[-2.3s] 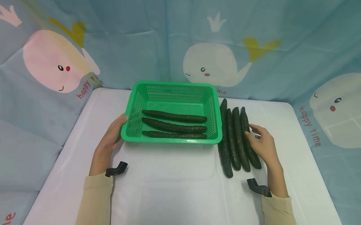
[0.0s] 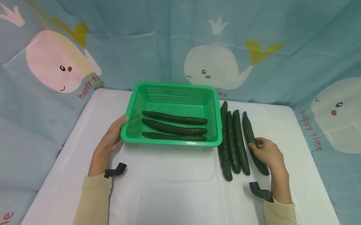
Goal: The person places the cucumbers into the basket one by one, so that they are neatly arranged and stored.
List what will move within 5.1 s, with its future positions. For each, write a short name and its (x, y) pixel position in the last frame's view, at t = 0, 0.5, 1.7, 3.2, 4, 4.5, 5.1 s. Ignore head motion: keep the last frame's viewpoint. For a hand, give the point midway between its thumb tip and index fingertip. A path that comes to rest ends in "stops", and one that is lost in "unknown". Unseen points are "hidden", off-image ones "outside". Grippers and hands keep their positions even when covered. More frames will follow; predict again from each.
dark green cucumber: (253, 144) (252, 144) (251, 141) (225, 112) (193, 101) (180, 103) (176, 117)
right hand: (251, 143) (250, 144) (250, 141) (227, 117) (199, 107) (186, 107) (181, 105)

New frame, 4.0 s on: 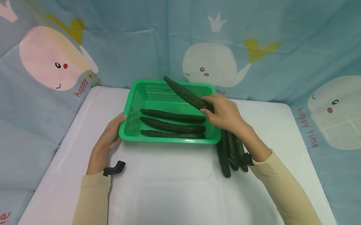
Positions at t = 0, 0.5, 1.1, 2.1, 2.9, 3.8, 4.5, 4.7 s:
dark green cucumber: (192, 99) (179, 101) (175, 115) stops
right hand: (198, 105) (185, 105) (180, 103) (206, 108) (232, 119) (236, 131) (236, 135) (237, 136)

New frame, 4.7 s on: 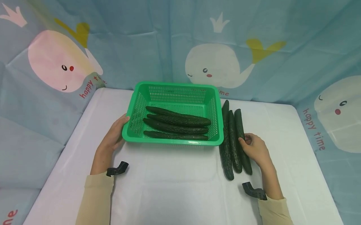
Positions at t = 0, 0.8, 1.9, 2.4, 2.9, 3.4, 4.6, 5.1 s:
dark green cucumber: (242, 141) (248, 146) (250, 144) (249, 138) (241, 127) (223, 113) (179, 98) (175, 100)
right hand: (240, 137) (247, 142) (246, 140) (246, 135) (240, 127) (224, 117) (180, 99) (176, 95)

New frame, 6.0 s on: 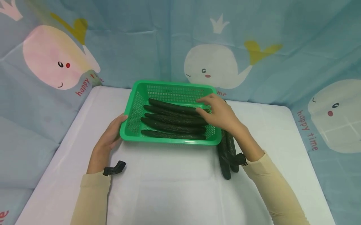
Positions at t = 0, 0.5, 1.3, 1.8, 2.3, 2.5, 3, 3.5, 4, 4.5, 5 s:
right hand: (193, 106) (206, 109) (224, 117) (230, 126) (228, 132) (227, 132) (230, 131) (228, 135) (232, 132) (232, 133) (232, 137)

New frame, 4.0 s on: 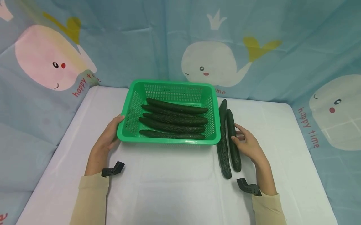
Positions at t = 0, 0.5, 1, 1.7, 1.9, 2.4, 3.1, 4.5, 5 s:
dark green cucumber: (232, 140) (235, 140) (235, 140) (238, 140) (239, 139) (239, 130) (217, 112) (176, 99) (169, 96)
right hand: (231, 130) (231, 132) (232, 136) (235, 138) (236, 137) (236, 131) (218, 117) (182, 99) (173, 96)

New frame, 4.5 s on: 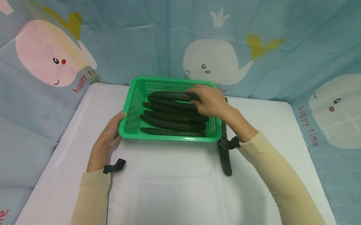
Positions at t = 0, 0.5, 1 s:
dark green cucumber: (179, 96) (172, 94) (170, 91)
right hand: (184, 97) (175, 93) (170, 91)

